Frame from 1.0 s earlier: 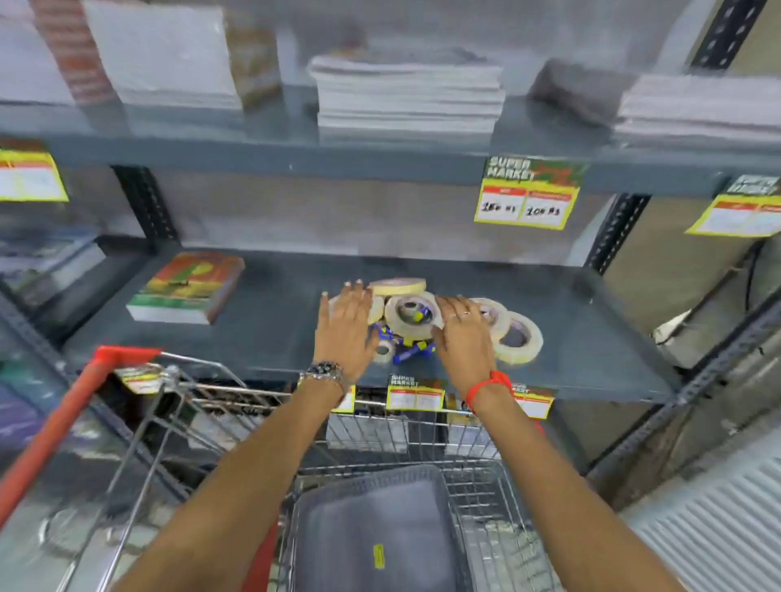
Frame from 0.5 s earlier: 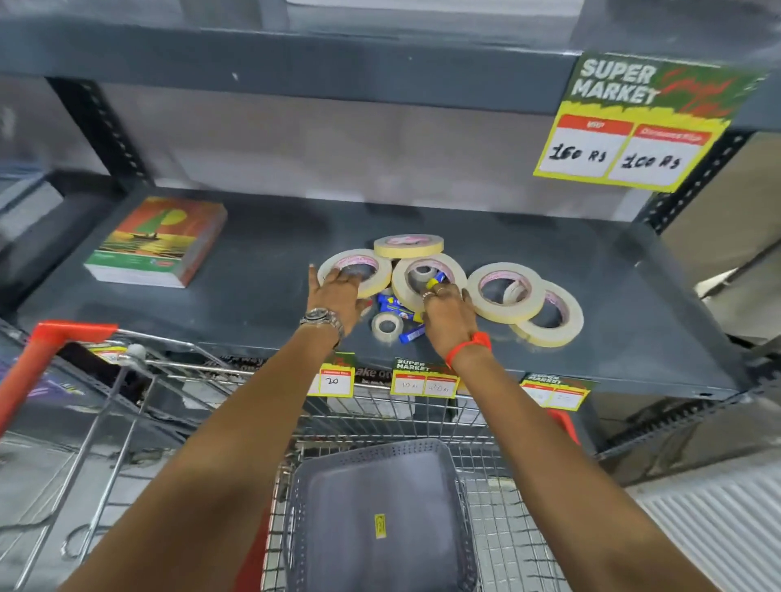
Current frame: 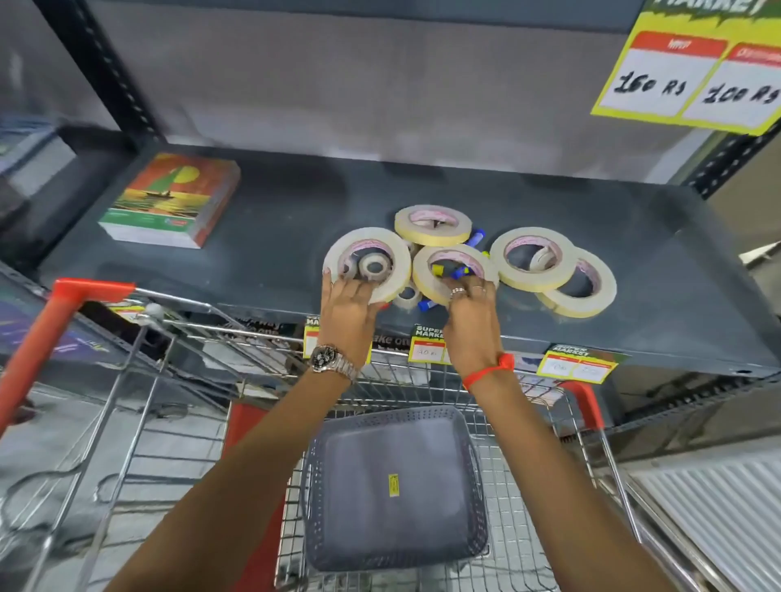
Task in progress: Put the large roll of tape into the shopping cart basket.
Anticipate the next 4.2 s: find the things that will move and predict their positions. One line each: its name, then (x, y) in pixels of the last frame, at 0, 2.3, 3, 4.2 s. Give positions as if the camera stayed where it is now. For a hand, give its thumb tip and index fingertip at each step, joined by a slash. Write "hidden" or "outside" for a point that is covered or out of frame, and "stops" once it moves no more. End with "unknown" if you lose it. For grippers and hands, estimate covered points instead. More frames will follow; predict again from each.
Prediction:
large masking tape roll: (367, 264) (353, 491) stops
large masking tape roll: (455, 273) (429, 486) stops
small tape roll: hidden (411, 302) (367, 397) (378, 531)
blue and yellow glue stick: (427, 304) (431, 302) (398, 413) (427, 487)
blue and yellow glue stick: hidden (419, 272) (419, 272) (408, 286)
blue and yellow glue stick: hidden (420, 281) (420, 281) (406, 294)
left hand: (379, 296)/(371, 281) (406, 304)/(409, 287) (372, 409)/(369, 399) (373, 281)/(350, 244)
right hand: (466, 332)/(458, 305) (458, 308)/(449, 298) (412, 412)/(410, 399) (415, 291)/(424, 276)

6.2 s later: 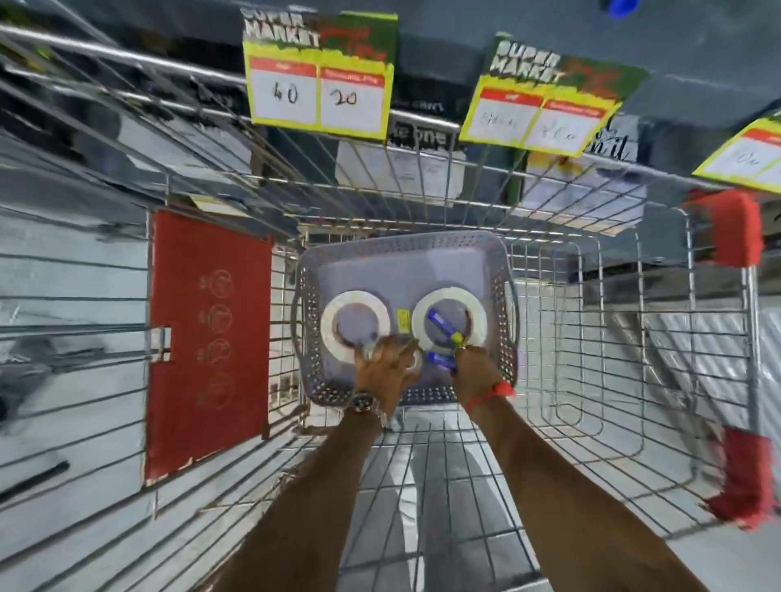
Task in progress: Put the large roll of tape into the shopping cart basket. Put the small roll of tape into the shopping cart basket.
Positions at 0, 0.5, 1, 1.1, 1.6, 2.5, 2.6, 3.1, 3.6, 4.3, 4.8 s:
large masking tape roll: outside outside outside outside outside (390, 130) (380, 227) (376, 338) (377, 349) stops
small tape roll: (370, 352) (382, 366) (425, 417) stops
small tape roll: (411, 360) (405, 376) stops
blue and yellow glue stick: outside outside outside outside outside (492, 208) (465, 274) (441, 321) (438, 315) stops
blue and yellow glue stick: outside outside outside outside (578, 43) (484, 280) (462, 323) (442, 343) (454, 329) stops
left hand: (409, 403)/(406, 365) (432, 321)/(449, 284) outside outside outside (431, 216)/(417, 173) (408, 284)/(400, 254) (408, 380)/(392, 341) (455, 263)/(476, 218) outside outside
right hand: (454, 363)/(455, 353) (496, 256)/(483, 249) outside outside outside (499, 210)/(500, 198) (467, 273)/(469, 273) (465, 333)/(457, 318) (559, 209)/(542, 186) outside outside

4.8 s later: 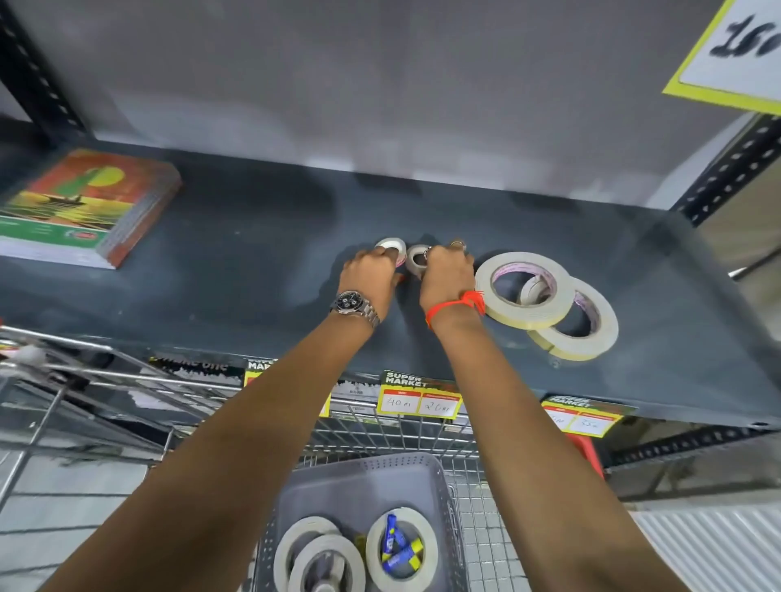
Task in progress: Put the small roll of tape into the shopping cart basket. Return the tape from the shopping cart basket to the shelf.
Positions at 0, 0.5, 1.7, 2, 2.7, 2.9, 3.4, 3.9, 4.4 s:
large masking tape roll: (524, 289) (524, 289) (524, 289) (524, 289) (524, 289) (519, 286) (464, 322) (328, 529) (328, 544)
large masking tape roll: (575, 320) (575, 320) (575, 320) (575, 320) (575, 320) (569, 310) (533, 338) (400, 516) (398, 530)
small tape roll: (390, 251) (374, 275) hidden hidden hidden hidden hidden hidden hidden
small tape roll: (419, 259) (415, 284) (373, 477) (364, 516) stops
blue and yellow glue stick: hidden (445, 277) (394, 504) (384, 550) (367, 571) stops
left hand: (397, 269)/(391, 248) (375, 285)/(378, 269) unknown
right hand: (444, 271)/(435, 260) (437, 297)/(433, 290) unknown

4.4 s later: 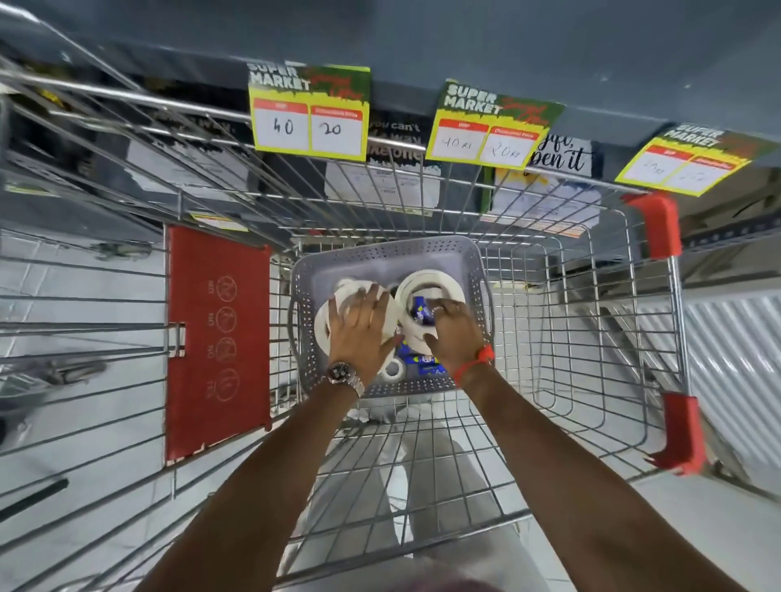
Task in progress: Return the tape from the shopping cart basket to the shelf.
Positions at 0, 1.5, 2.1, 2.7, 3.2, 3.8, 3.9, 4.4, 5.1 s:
large masking tape roll: (431, 320) (431, 320) (431, 320) (431, 320) (431, 320) (431, 323) (430, 323) (436, 309) (472, 195)
large masking tape roll: (430, 304) (432, 301) (531, 142) (730, 38) (724, 42) stops
left hand: (397, 334)/(380, 293) (387, 61)/outside (389, 64)/(353, 4) (390, 58)/(357, 0) (391, 60)/(363, 6) (388, 57)/(363, 8) (390, 58)/(364, 7) (387, 61)/(364, 8) (391, 63)/(361, 15)
right hand: (428, 332)/(430, 299) (426, 368)/(427, 352) (464, 203)/(495, 159) (675, 72)/(716, 25) (436, 345)/(434, 329) (432, 355)/(434, 342) (440, 341)/(437, 334) (431, 384)/(441, 359) (465, 260)/(466, 223)

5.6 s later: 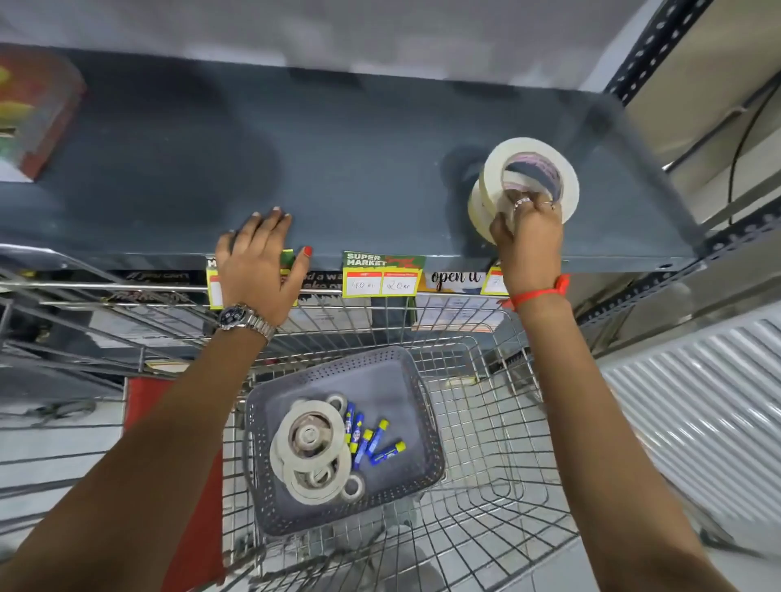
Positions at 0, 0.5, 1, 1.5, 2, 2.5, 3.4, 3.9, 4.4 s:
large masking tape roll: (530, 182) (515, 203) stops
large masking tape roll: (316, 471) (316, 471) (316, 471) (316, 471) (316, 471) (316, 471) (313, 457) (312, 429) (400, 277)
large masking tape roll: (310, 435) (310, 435) (310, 433) (325, 358) (520, 170) (520, 195) stops
right hand: (508, 215)/(518, 196) (371, 336)/(365, 330) (321, 495)/(325, 478) (313, 404)/(318, 376) (495, 211)/(501, 182) (453, 240)/(463, 206) (343, 484)/(353, 490) (336, 443)/(321, 423) (400, 323)/(402, 306)

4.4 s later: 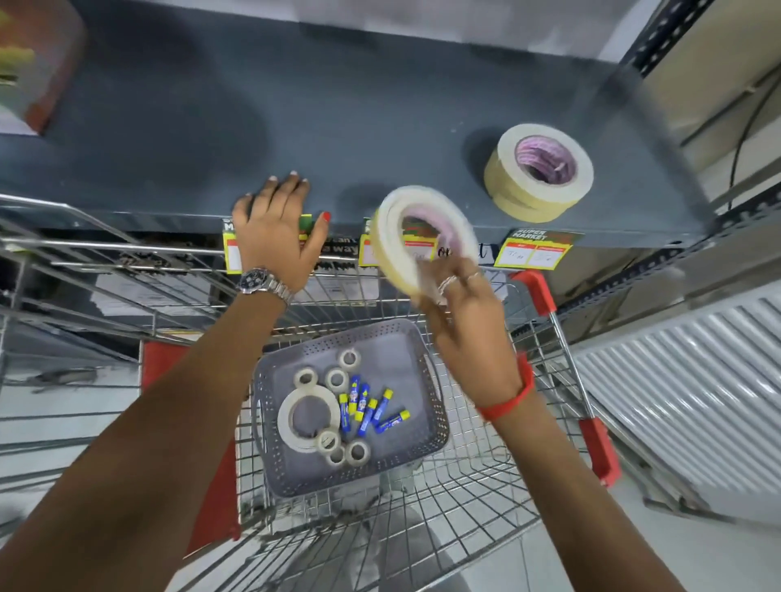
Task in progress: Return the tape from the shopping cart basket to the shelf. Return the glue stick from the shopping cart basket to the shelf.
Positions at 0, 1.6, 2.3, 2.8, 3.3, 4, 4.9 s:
large masking tape roll: (309, 419) (308, 417) (358, 381) (383, 319) (569, 116) (555, 138) (555, 138)
large masking tape roll: (425, 242) hidden (548, 151) stops
blue and yellow glue stick: (381, 406) (381, 406) (381, 406) (381, 406) (381, 406) (381, 406) (375, 380)
blue and yellow glue stick: (366, 416) (366, 416) (366, 416) (366, 416) (366, 416) (366, 416) (361, 390)
left hand: (323, 211)/(303, 182) (322, 210)/(305, 182) (324, 209)/(305, 182) (323, 211)/(303, 185) (326, 208)/(304, 183) (320, 224)/(294, 176) (358, 393)/(352, 392)
right hand: (424, 287)/(425, 271) (352, 444)/(347, 439) (382, 433)/(383, 424) (403, 366)/(394, 371) (539, 179)/(553, 148) (448, 282)/(446, 269) (368, 386)/(374, 390)

